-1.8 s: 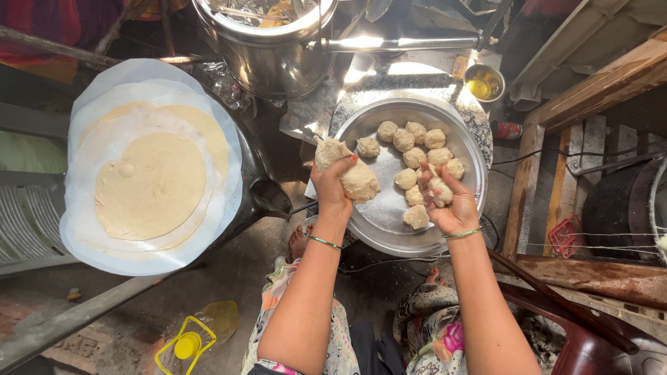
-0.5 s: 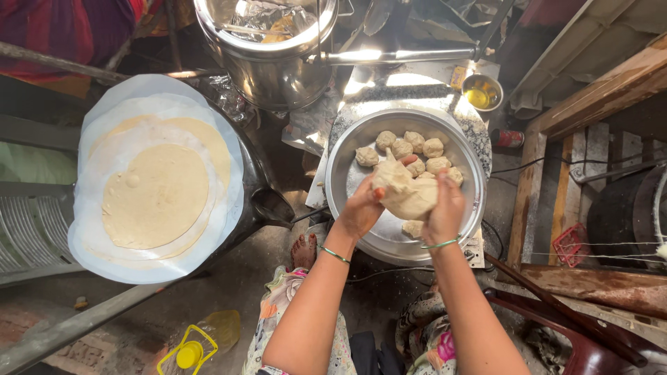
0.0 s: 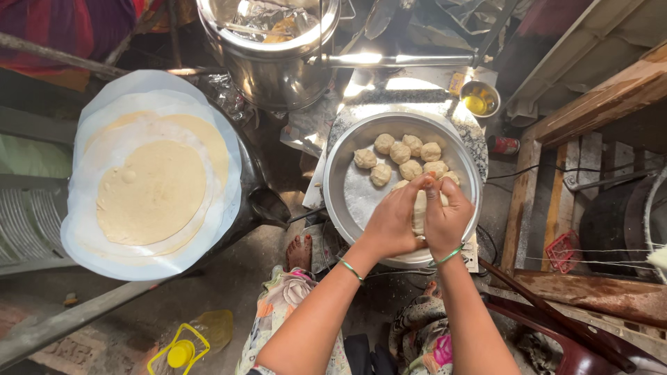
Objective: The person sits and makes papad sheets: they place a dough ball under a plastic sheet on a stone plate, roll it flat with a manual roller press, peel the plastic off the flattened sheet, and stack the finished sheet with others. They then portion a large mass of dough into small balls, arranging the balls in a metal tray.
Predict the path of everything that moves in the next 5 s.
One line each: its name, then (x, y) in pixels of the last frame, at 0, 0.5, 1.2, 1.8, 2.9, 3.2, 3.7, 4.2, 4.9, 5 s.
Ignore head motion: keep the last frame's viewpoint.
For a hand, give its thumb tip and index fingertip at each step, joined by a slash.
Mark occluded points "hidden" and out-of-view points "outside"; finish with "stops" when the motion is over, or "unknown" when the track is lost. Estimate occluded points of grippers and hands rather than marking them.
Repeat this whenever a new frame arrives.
large dough lump: (422, 208) (415, 209) (347, 188) (353, 190) (395, 198) (394, 194) (350, 188) (344, 186) (389, 192) (408, 196)
small dough ball: hidden hidden (444, 201) (449, 206) (418, 211) (415, 211) (444, 200) (438, 211) (369, 192) (360, 189)
left hand: (433, 236)/(426, 174) (399, 213)/(400, 197) (348, 171)/(341, 160) (356, 176)/(350, 162) (412, 205)/(402, 188) (403, 200)/(393, 193) (348, 170)/(344, 162) (335, 165)/(332, 159) (378, 209)/(392, 165) (395, 230)/(407, 165)
right hand: (432, 181)/(429, 191) (485, 177)/(471, 184) (448, 183)/(440, 184) (471, 170)/(460, 198) (414, 186)/(403, 181) (410, 189)/(403, 185) (442, 183)/(445, 184) (444, 174)/(442, 201) (422, 182)/(395, 175) (439, 175)/(420, 170)

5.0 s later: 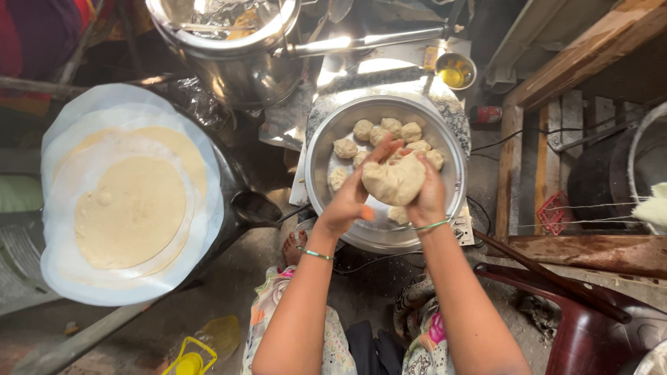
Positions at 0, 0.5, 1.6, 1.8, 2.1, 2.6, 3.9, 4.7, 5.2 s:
large dough lump: (394, 179) (401, 190) (321, 175) (325, 179) (330, 181) (338, 185) (334, 181) (373, 171) (402, 187)
small dough ball: hidden hidden (479, 165) (418, 158) (424, 179) (417, 196) (427, 187) hidden hidden
left hand: (381, 217)/(387, 148) (421, 234)/(400, 153) (331, 174)/(329, 155) (326, 168)/(327, 154) (331, 168)/(330, 151) (343, 173)/(343, 157) (340, 171)/(337, 156) (391, 188)/(364, 142) (398, 198)/(390, 151)
right hand: (421, 154)/(402, 151) (413, 157)/(406, 163) (504, 143)/(480, 149) (438, 156)/(433, 150) (424, 155)/(421, 155) (435, 157)/(429, 174) (457, 150)/(439, 180) (397, 168)/(381, 168) (391, 168)/(394, 179)

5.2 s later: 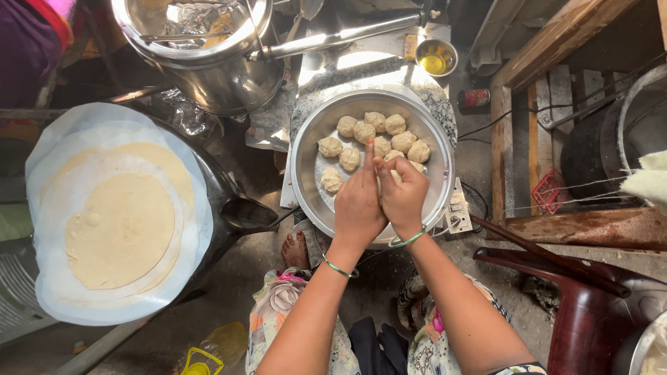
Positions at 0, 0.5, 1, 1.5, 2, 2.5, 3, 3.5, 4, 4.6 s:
large dough lump: (390, 179) (311, 168) (326, 171) (326, 173) (329, 174) (337, 175) (352, 181) (361, 185) (324, 181) (314, 183)
small dough ball: hidden (489, 168) (419, 166) (410, 169) (397, 170) (396, 177) (384, 181) (382, 187) (404, 181) (405, 183)
left hand: (387, 190)/(374, 145) (312, 166)/(313, 155) (338, 158)/(330, 160) (340, 160)/(331, 162) (343, 161)/(335, 162) (350, 167)/(344, 162) (369, 180)/(364, 165) (359, 188)/(366, 171) (324, 160)/(318, 150) (297, 155)/(296, 162)
right hand: (377, 161)/(381, 172) (494, 140)/(474, 166) (423, 146)/(417, 148) (402, 154)/(403, 147) (410, 146)/(402, 157) (399, 152)/(392, 161) (395, 153)/(375, 161) (373, 163)/(364, 160) (401, 162)/(395, 152) (399, 154)/(397, 167)

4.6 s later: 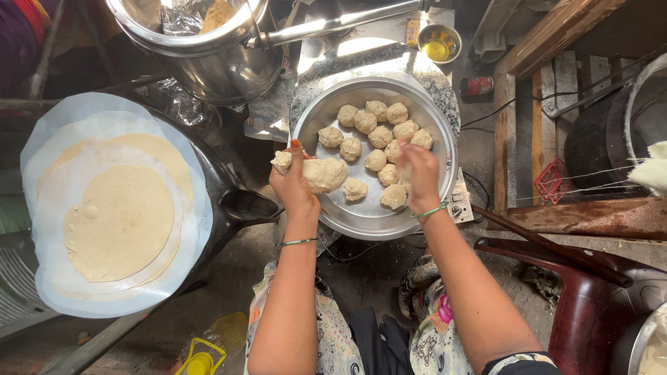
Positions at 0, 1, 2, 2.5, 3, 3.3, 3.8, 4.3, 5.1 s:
large dough lump: (315, 173) (378, 174) (376, 167) (363, 176) (359, 181) (355, 187) (321, 159) (300, 153) (322, 153)
small dough ball: (406, 173) hidden hidden hidden hidden hidden (361, 169) stops
small dough ball: hidden hidden hidden hidden hidden hidden (442, 162) (427, 163) (402, 165)
left hand: (297, 145)/(296, 152) (391, 204)/(364, 134) (379, 189)/(366, 164) (362, 186)/(361, 163) (345, 177)/(354, 164) (347, 166)/(350, 156) (309, 157)/(310, 144) (316, 157)/(302, 147) (341, 162)/(329, 147)
right hand: (401, 143)/(399, 156) (398, 144)/(387, 152) (402, 136)/(385, 146) (371, 184)/(369, 156) (366, 200)/(362, 195) (361, 222)/(367, 234) (438, 144)/(426, 153) (447, 125)/(431, 152) (405, 147)/(398, 143)

